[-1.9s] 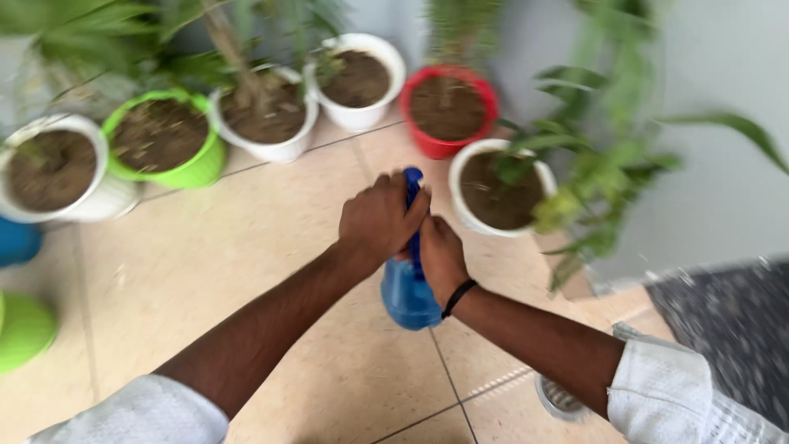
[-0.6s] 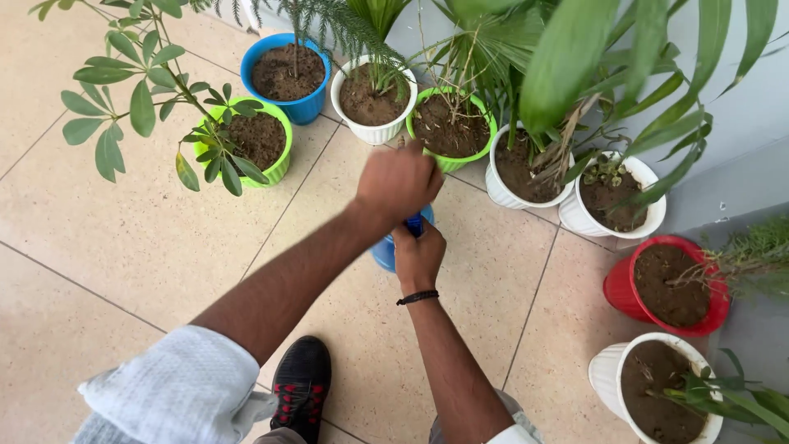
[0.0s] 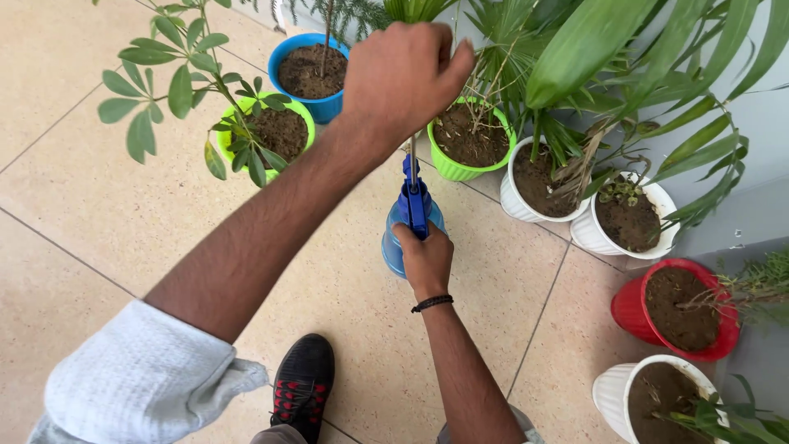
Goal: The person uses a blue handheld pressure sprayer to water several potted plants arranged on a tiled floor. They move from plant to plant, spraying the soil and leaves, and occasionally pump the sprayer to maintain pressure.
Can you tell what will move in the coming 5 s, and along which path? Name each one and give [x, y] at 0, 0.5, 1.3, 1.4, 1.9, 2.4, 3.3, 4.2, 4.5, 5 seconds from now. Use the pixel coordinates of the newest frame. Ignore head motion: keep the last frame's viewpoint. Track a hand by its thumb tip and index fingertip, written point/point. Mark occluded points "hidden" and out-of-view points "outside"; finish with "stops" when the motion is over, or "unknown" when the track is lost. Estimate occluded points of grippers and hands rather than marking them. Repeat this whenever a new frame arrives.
blue pump pressure sprayer: [413, 222] [415, 223] [401, 219] [398, 221] [377, 225] [355, 196] [304, 212] [286, 231] [287, 232] [286, 218]
left hand: [468, 50]/[435, 73] [463, 162]/[440, 168] [453, 143]/[433, 153] [468, 80]/[442, 100] [448, 69]/[416, 92] [411, 77]/[391, 85] [307, 64]/[312, 86] [266, 171]/[276, 196] [264, 177]/[274, 199] [259, 177]/[270, 186]
right hand: [399, 224]/[404, 242] [398, 221]/[405, 235] [390, 221]/[396, 236] [388, 220]/[395, 240] [387, 208]/[384, 236] [389, 156]/[367, 201] [310, 148]/[310, 196] [283, 179]/[271, 201] [280, 181]/[270, 201] [272, 182]/[263, 195]

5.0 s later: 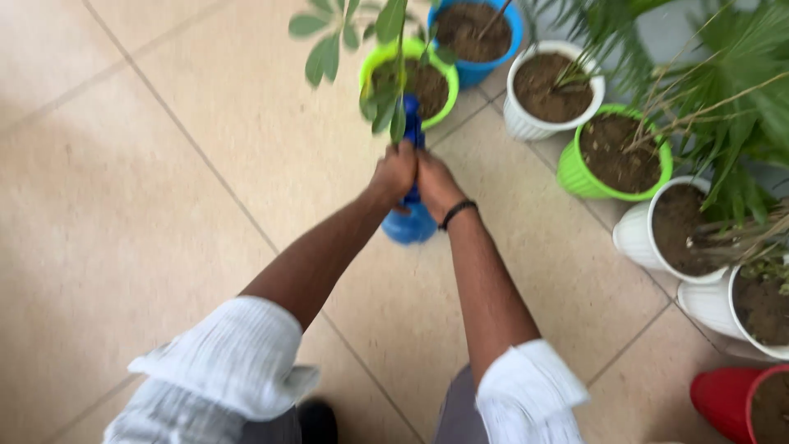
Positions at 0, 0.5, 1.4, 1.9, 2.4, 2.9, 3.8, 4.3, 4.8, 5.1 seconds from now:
blue pump pressure sprayer: [411, 187] [398, 196] [392, 175] [394, 165] [392, 165] [395, 170] stops
left hand: [407, 142]/[406, 153] [401, 159]/[389, 172] [405, 139]/[399, 159] [412, 133]/[404, 153] [402, 126]/[402, 152] [404, 128]/[406, 154] [409, 136]/[410, 162] [411, 133]/[410, 161] [410, 131]/[404, 149] [410, 136]/[411, 156]
right hand: [416, 151]/[399, 159] [409, 169]/[398, 175] [416, 153]/[400, 163] [423, 144]/[408, 153] [418, 139]/[404, 159] [419, 144]/[407, 164] [420, 153]/[408, 170] [421, 153]/[406, 165] [421, 149]/[405, 160] [419, 151]/[407, 158]

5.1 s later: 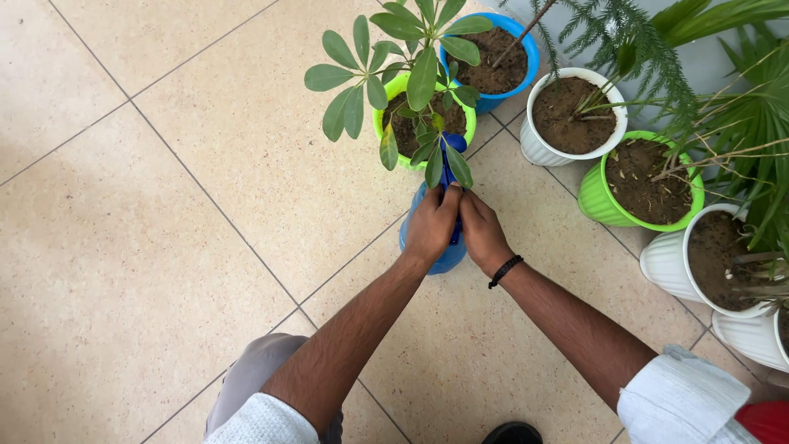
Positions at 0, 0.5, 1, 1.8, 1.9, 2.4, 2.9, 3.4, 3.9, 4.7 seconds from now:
left hand: [454, 182]/[450, 196] [457, 181]/[451, 197] [459, 179]/[448, 191] [459, 177]/[453, 191] [457, 173]/[449, 186] [457, 162]/[450, 174] [457, 160]/[450, 169] [457, 160]/[447, 173] [457, 156]/[450, 164] [446, 162]/[438, 163]
right hand: [460, 192]/[443, 195] [463, 194]/[445, 196] [466, 190]/[447, 195] [466, 190]/[450, 200] [465, 186]/[449, 194] [464, 172]/[448, 181] [463, 173]/[446, 181] [461, 172]/[446, 179] [465, 167]/[448, 175] [451, 165]/[434, 170]

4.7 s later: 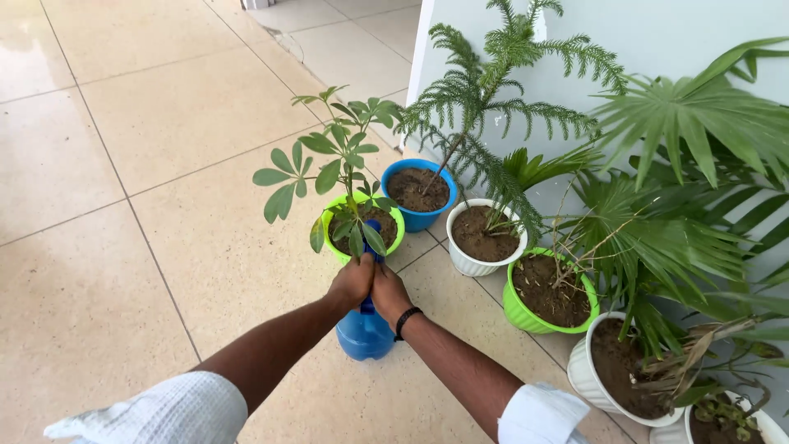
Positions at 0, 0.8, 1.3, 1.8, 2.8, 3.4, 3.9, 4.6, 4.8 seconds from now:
left hand: [369, 250]/[367, 255] [370, 267]/[371, 277] [369, 260]/[370, 283] [370, 264]/[368, 278] [370, 267]/[366, 281] [374, 265]/[368, 275] [373, 265]/[367, 274] [374, 255]/[369, 273] [370, 244]/[369, 268]
right hand: [373, 253]/[362, 261] [379, 270]/[369, 291] [381, 266]/[370, 290] [379, 257]/[366, 281] [371, 261]/[361, 282] [371, 254]/[365, 278] [372, 256]/[363, 276] [381, 251]/[369, 272] [383, 257]/[366, 277]

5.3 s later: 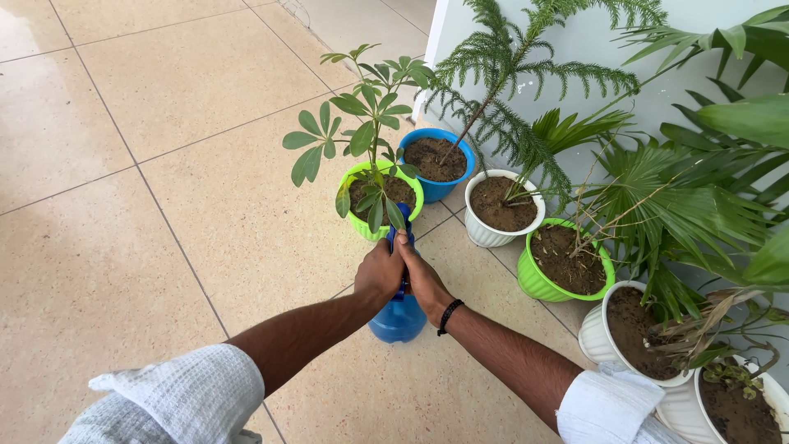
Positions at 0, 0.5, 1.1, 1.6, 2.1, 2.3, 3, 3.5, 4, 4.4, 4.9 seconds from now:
blue pump pressure sprayer: [398, 290] [399, 292] [407, 285] [446, 262] [438, 255] [450, 252] [442, 249] [441, 258] stops
left hand: [401, 237]/[393, 255] [401, 236]/[393, 255] [409, 231]/[406, 253] [472, 204]/[462, 199] [479, 226]/[474, 211] [464, 217]/[459, 217] [481, 169]/[476, 189] [467, 219]/[460, 236] [485, 184]/[481, 203] [465, 222]/[459, 239] [479, 187]/[470, 206]
right hand: [404, 236]/[396, 244] [402, 244]/[394, 256] [419, 236]/[407, 245] [432, 264]/[439, 260] [445, 269]/[450, 277] [440, 266]/[451, 271] [425, 264]/[441, 275] [430, 267]/[446, 274] [423, 270]/[439, 278] stops

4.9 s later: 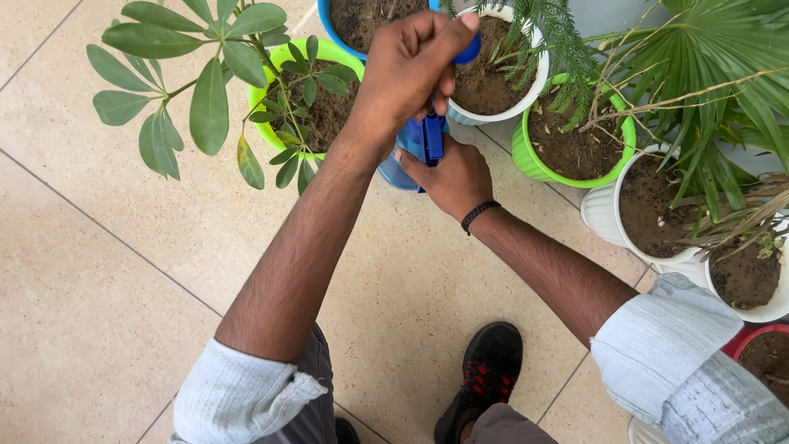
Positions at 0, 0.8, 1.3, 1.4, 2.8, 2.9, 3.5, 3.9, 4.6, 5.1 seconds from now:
left hand: [469, 27]/[456, 62] [468, 29]/[465, 58] [438, 94]/[405, 87] [425, 78]/[400, 91] [410, 83]/[409, 96] [410, 84]/[413, 96] [411, 88]/[413, 97] [415, 86]/[414, 91] [420, 86]/[421, 95] [413, 84]/[415, 93]
right hand: [400, 158]/[425, 158] [402, 156]/[425, 160] [404, 155]/[425, 155] [404, 146]/[418, 145] [420, 88]/[405, 103] [420, 88]/[406, 105] [419, 93]/[409, 109] [425, 90]/[411, 103] [429, 93]/[416, 107] [425, 91]/[413, 110]

